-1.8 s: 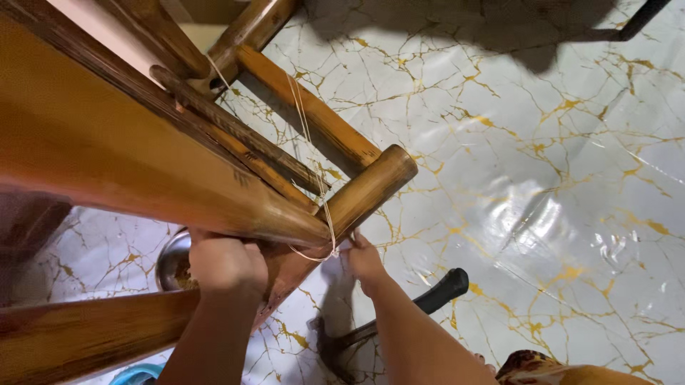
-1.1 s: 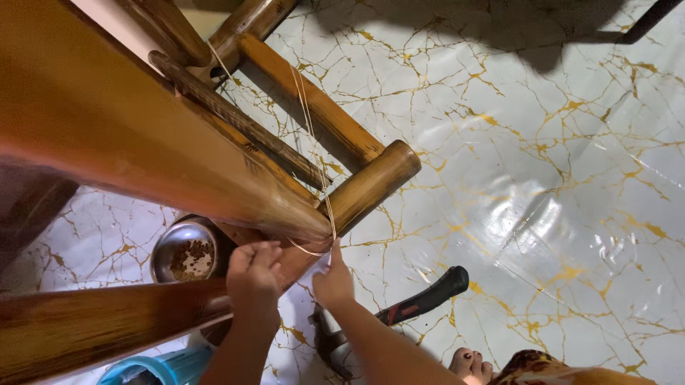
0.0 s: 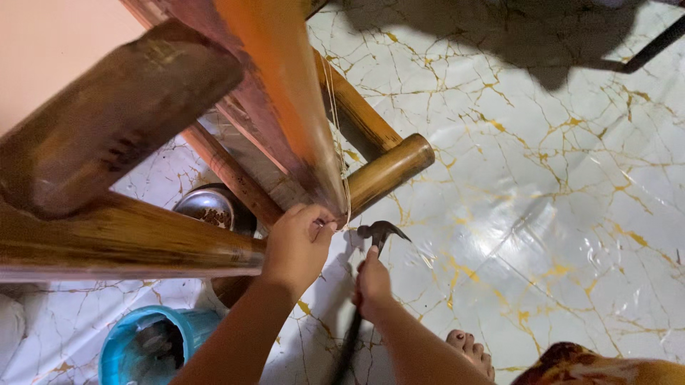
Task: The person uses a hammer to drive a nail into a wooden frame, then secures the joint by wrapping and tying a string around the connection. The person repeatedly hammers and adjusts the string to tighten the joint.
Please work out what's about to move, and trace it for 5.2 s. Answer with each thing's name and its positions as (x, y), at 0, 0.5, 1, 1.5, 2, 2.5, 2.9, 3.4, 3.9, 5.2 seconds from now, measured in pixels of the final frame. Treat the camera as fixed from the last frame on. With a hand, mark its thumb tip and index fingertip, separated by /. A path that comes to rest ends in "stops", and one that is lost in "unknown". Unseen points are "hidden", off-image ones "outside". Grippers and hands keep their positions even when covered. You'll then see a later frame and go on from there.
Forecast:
black-handled claw hammer: (364, 294) (334, 299) (323, 301) (328, 292) (326, 287) (332, 287) (329, 299) (329, 288) (332, 281) (360, 307)
left hand: (331, 228)/(328, 223) (216, 246)/(218, 240) (202, 223)/(209, 218) (188, 217)/(203, 218) (183, 216)/(201, 214) (191, 219)/(202, 220) (192, 219)/(201, 218) (205, 215)/(213, 210) (309, 268)/(312, 259) (189, 238)/(183, 218)
right hand: (373, 249)/(361, 273) (371, 248)/(351, 263) (370, 253)/(346, 269) (384, 256)/(357, 269) (382, 267)/(361, 264) (376, 261)/(360, 265) (373, 250)/(355, 262) (374, 249)/(356, 257) (377, 247)/(356, 255) (369, 251)/(366, 268)

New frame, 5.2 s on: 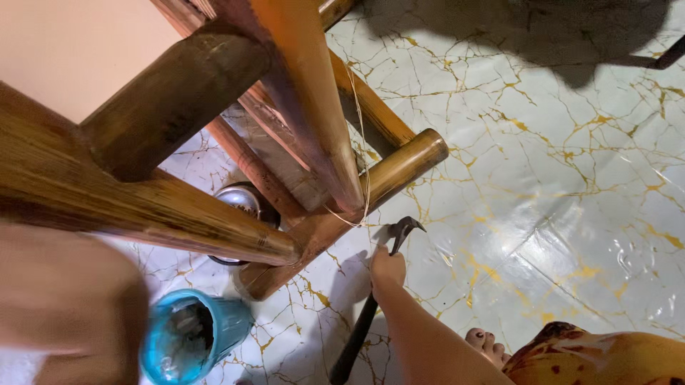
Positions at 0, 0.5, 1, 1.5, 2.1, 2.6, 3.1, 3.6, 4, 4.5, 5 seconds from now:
black-handled claw hammer: (375, 297) (382, 297) (396, 298) (399, 314) (378, 270) (375, 258) (370, 269) (385, 295) (384, 297) (406, 299) (406, 299)
left hand: (221, 216)/(216, 197) (179, 219)/(171, 196) outside outside outside outside outside outside outside outside (208, 334)/(218, 317)
right hand: (383, 244)/(380, 260) (381, 248)/(384, 262) (379, 258)/(385, 271) (327, 328)/(346, 323) (310, 322)/(328, 305) (302, 304)/(318, 292) (302, 317)/(319, 300) (324, 337)/(335, 318) (363, 329)/(349, 316) outside outside

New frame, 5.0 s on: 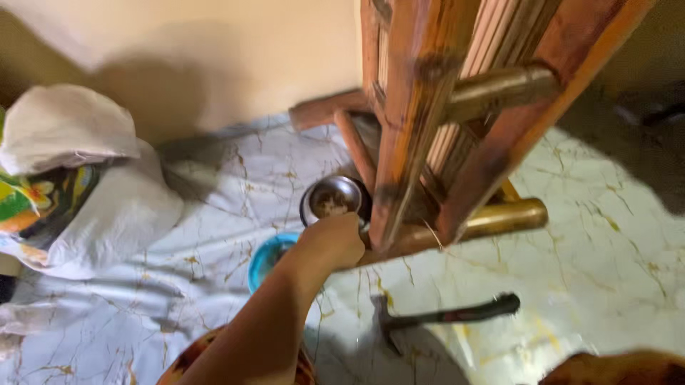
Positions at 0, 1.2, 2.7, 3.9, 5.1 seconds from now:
left hand: (351, 243)/(349, 239) (307, 219)/(303, 218) (325, 221)/(324, 218) (321, 222)/(316, 223) (359, 211)/(361, 210)
right hand: outside/(312, 384) (340, 201)/(344, 178) (312, 231)/(312, 210) (312, 225)/(314, 212) (322, 223)/(325, 215)

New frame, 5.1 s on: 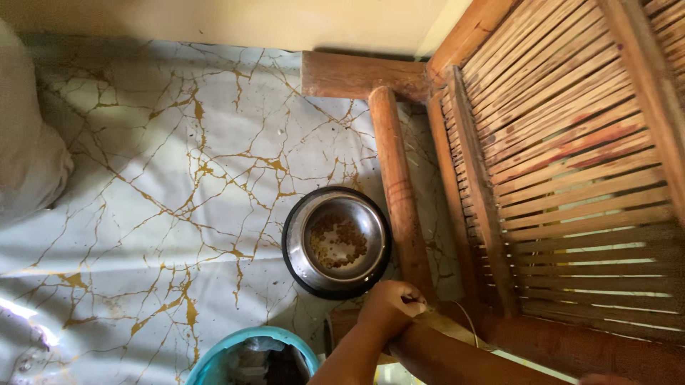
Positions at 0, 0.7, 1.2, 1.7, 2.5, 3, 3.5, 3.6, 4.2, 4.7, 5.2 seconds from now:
left hand: (422, 306)/(422, 302) (403, 283)/(402, 276) outside outside outside/(408, 381) (357, 369)/(353, 351) (386, 294)/(382, 287) (394, 305)/(391, 297) (406, 316)/(406, 310) (425, 321)/(410, 308) (417, 302)/(403, 292)
right hand: (363, 312)/(367, 291) (400, 363)/(400, 331) outside outside outside outside outside outside outside outside outside

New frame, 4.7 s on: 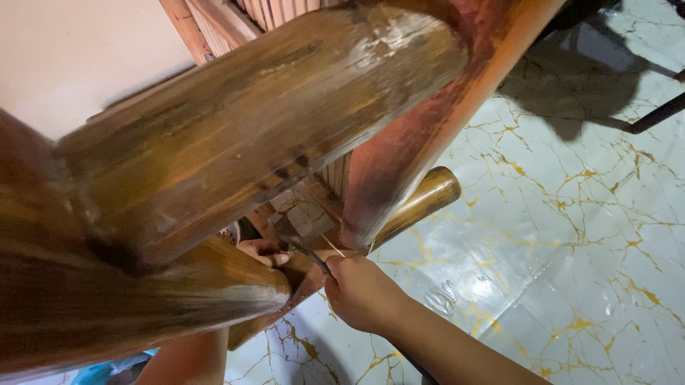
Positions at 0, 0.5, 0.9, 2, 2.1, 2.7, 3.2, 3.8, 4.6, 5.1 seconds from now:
black-handled claw hammer: (349, 294) (338, 292) (335, 288) (326, 283) (322, 277) (329, 279) (333, 288) (329, 277) (318, 269) (316, 264)
left hand: (281, 258)/(278, 256) (265, 249)/(265, 248) (272, 251)/(272, 252) (253, 233)/(257, 239) (256, 234)/(260, 240) (244, 232)/(252, 237) (182, 273)/(180, 268) (173, 320)/(208, 269) (169, 336)/(196, 264) (161, 332)/(197, 256)
right hand: (329, 277)/(335, 280) (329, 285)/(331, 288) (326, 279)/(328, 279) (315, 285)/(322, 280) (307, 273)/(307, 263) (313, 272)/(315, 271) (322, 288)/(325, 291) (313, 270)/(322, 274) (316, 277)/(324, 279) (311, 267)/(320, 270)

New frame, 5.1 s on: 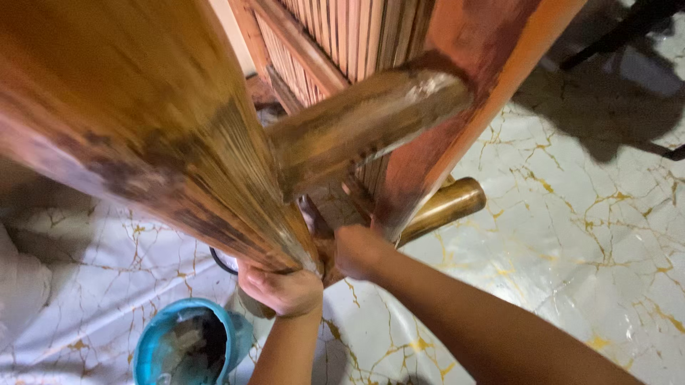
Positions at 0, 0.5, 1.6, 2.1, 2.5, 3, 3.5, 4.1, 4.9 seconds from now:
black-handled claw hammer: (347, 248) (349, 249) (348, 262) (346, 260) (364, 256) (365, 272) (365, 279) (360, 256) (359, 263)
left hand: (249, 273)/(264, 228) (250, 270)/(248, 227) (264, 263)/(245, 239) (263, 267)/(245, 241) (264, 269)/(245, 246) (259, 267)/(249, 234) (253, 268)/(239, 238) (267, 259)/(240, 239) (256, 265)/(237, 236)
right hand: (341, 252)/(348, 255) (347, 264)/(353, 265) (336, 262)/(345, 263) (335, 259)/(342, 259) (342, 239)/(349, 254) (341, 252)/(345, 253) (334, 260)/(340, 260) (338, 237)/(346, 242) (336, 246)/(345, 253)

